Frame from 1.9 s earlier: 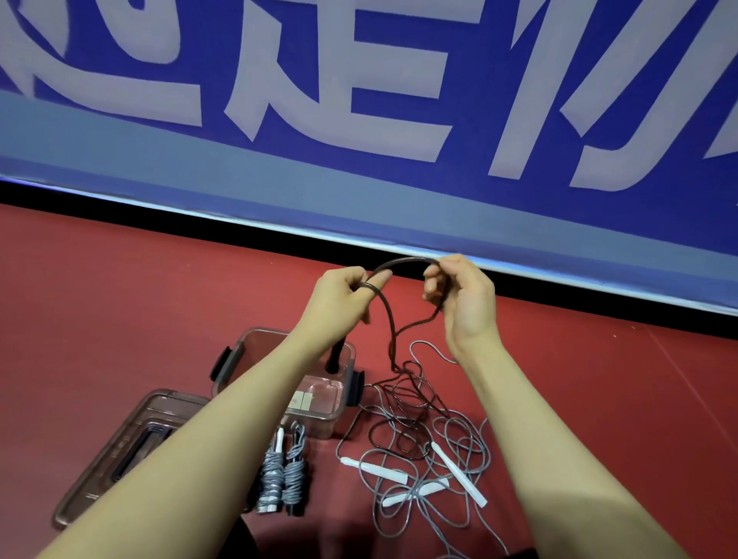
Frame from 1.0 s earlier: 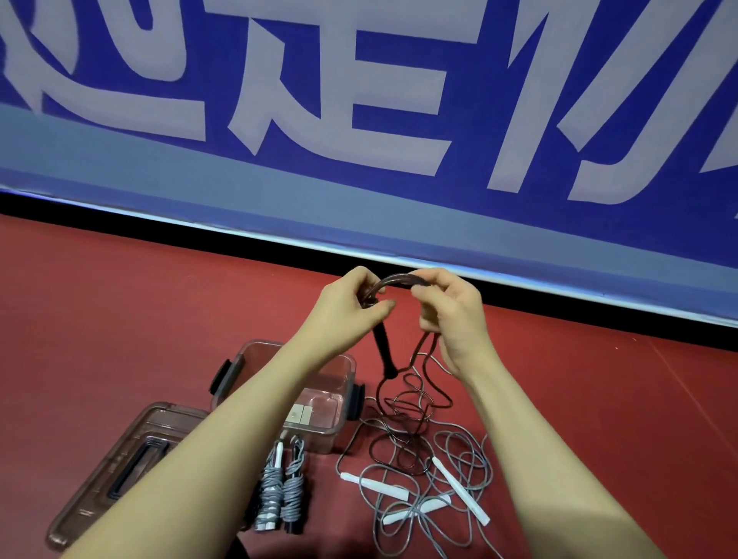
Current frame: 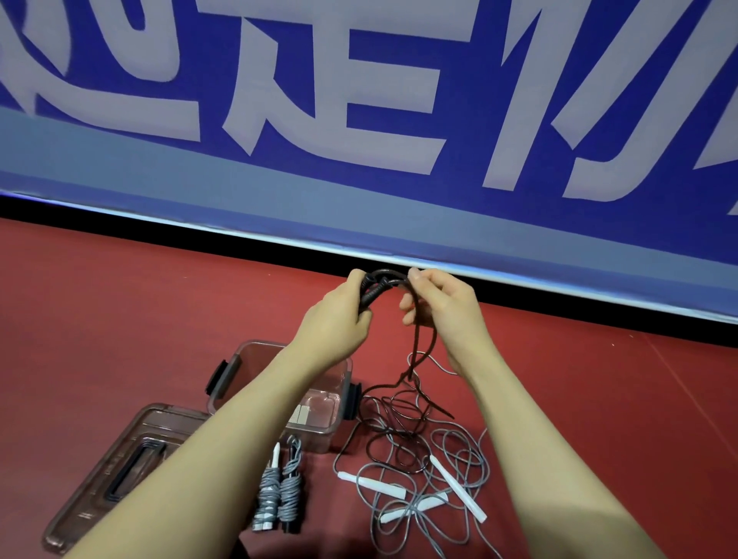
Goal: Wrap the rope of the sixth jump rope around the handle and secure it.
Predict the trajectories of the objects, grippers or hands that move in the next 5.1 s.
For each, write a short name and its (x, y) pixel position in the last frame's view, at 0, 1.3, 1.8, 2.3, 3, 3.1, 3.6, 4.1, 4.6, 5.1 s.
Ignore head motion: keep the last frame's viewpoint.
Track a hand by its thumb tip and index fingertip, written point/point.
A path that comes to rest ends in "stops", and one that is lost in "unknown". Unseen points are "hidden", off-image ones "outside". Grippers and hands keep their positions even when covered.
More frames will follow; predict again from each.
black jump rope with dark cord: (371, 290) (346, 274) (379, 298) (399, 306) (382, 327) (374, 325) (361, 320) (358, 282) (367, 323) (391, 349)
left hand: (365, 304)/(368, 286) (377, 257)/(364, 277) (379, 266)/(382, 280) (384, 274)/(354, 229) (379, 324)/(365, 311) (369, 321)/(354, 312) (347, 321)/(333, 310) (342, 289)/(329, 285) (347, 319)/(339, 317) (371, 347)/(362, 340)
right hand: (407, 272)/(403, 289) (390, 280)/(383, 320) (419, 278)/(401, 312) (447, 281)/(439, 315) (399, 288)/(409, 322) (386, 305)/(387, 313) (412, 305)/(400, 297) (385, 302)/(392, 326) (406, 296)/(399, 289) (387, 306)/(415, 318)

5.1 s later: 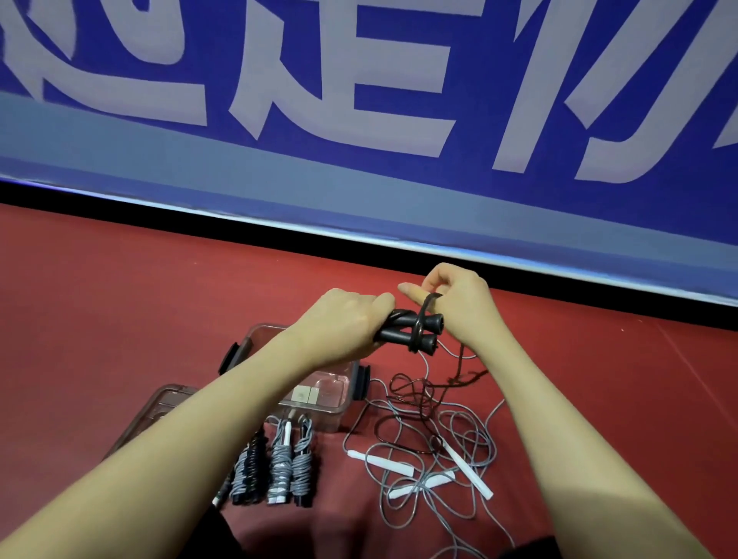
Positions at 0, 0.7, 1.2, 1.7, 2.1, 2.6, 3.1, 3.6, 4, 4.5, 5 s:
black jump rope with dark cord: (401, 327) (363, 271) (399, 333) (399, 265) (370, 263) (387, 317) (402, 332) (389, 257) (371, 277) (388, 324) (400, 335)
left hand: (382, 325)/(373, 318) (337, 282)/(331, 280) (382, 324)/(374, 316) (383, 275)/(372, 267) (345, 278)/(340, 275) (364, 306)/(358, 300) (382, 323)/(376, 314) (365, 267)/(359, 254) (337, 285)/(335, 280) (373, 306)/(362, 297) (384, 288)/(359, 305)
right hand: (398, 285)/(425, 298) (380, 310)/(400, 323) (408, 281)/(426, 272) (391, 290)/(402, 298) (377, 318)/(381, 328) (402, 285)/(401, 281) (392, 287)/(417, 294) (371, 316)/(382, 317) (387, 319)/(385, 326) (388, 276)/(401, 302) (402, 282)/(422, 298)

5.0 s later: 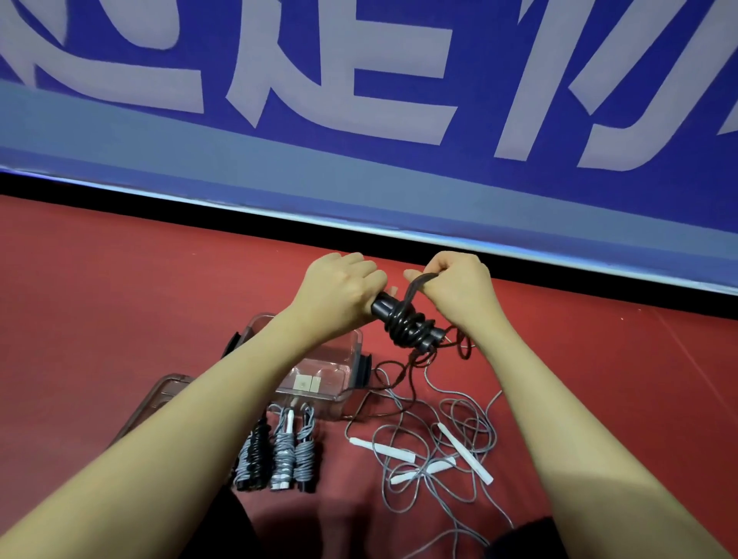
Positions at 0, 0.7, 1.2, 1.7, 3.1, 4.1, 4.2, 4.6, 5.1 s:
black jump rope with dark cord: (404, 323) (385, 247) (377, 278) (374, 282) (377, 245) (400, 334) (405, 342) (395, 247) (360, 261)
left hand: (387, 275)/(362, 292) (358, 257)/(343, 249) (345, 278)/(338, 269) (333, 277)/(335, 271) (350, 254)/(338, 244) (371, 311)/(365, 318) (381, 317)/(372, 324) (385, 266)/(372, 245) (332, 272)/(330, 253)
right hand: (405, 270)/(425, 286) (369, 306)/(386, 319) (416, 273)/(408, 271) (406, 278)/(408, 273) (367, 307)/(380, 308) (408, 263)/(397, 264) (406, 264)/(414, 281) (393, 284)/(406, 297) (368, 312)/(373, 321)

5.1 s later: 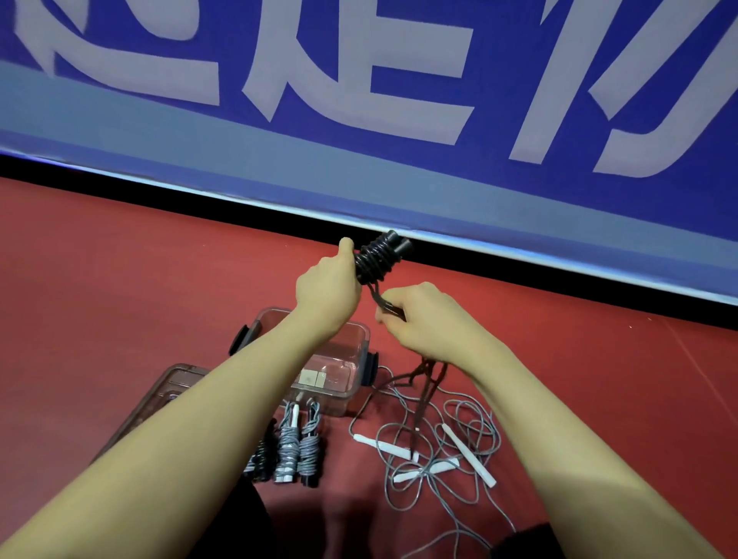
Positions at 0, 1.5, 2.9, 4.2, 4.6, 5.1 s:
black jump rope with dark cord: (376, 258) (411, 238) (395, 321) (369, 250) (367, 291) (388, 320)
left hand: (346, 268)/(345, 250) (399, 266)/(386, 244) (347, 302)/(353, 301) (339, 271)/(324, 253) (329, 291)/(336, 268) (350, 303)/(354, 302)
right hand: (383, 309)/(387, 319) (398, 287)/(412, 283) (399, 292)/(418, 293) (385, 331)/(380, 319) (373, 303)/(373, 308) (390, 290)/(390, 291)

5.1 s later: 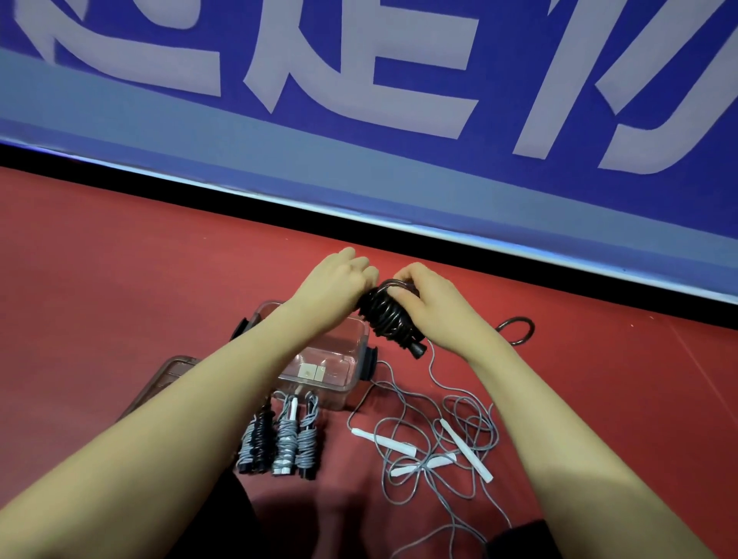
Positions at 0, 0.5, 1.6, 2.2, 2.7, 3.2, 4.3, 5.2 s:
black jump rope with dark cord: (386, 315) (386, 298) (369, 238) (379, 264) (382, 319) (376, 316) (360, 291) (386, 325)
left hand: (348, 297)/(353, 296) (352, 266)/(366, 220) (351, 256)/(352, 235) (364, 282)/(388, 255) (367, 319)/(396, 311) (367, 311)/(386, 301) (341, 303)/(339, 283) (374, 332)/(390, 323)
right hand: (389, 284)/(389, 285) (397, 268)/(385, 276) (405, 275)/(406, 270) (415, 281)/(403, 287) (418, 292)/(414, 290) (408, 292)/(406, 297) (406, 281)/(415, 294) (404, 295)/(442, 311)

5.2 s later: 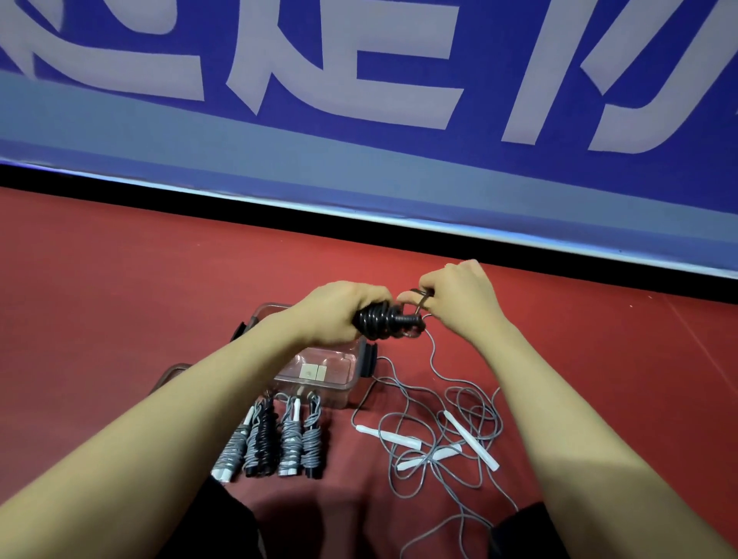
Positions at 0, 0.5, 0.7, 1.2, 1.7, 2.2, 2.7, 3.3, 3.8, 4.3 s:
black jump rope with dark cord: (381, 320) (384, 323) (375, 312) (363, 265) (366, 256) (389, 259) (401, 244) (390, 246) (404, 244) (405, 245)
left hand: (369, 328)/(384, 318) (362, 324)/(367, 306) (361, 321)/(355, 300) (346, 285)/(343, 256) (349, 272)/(361, 231) (402, 284)/(390, 246) (396, 273)/(397, 210) (403, 271)/(386, 237) (423, 265)/(406, 228) (422, 255)/(415, 210)
right hand: (397, 289)/(436, 303) (402, 294)/(411, 304) (379, 292)/(395, 300) (374, 271)/(375, 296) (390, 259)/(378, 281) (410, 253)/(397, 238) (411, 245)/(399, 235) (421, 255)/(420, 237) (436, 269)/(426, 247) (419, 255)/(422, 245)

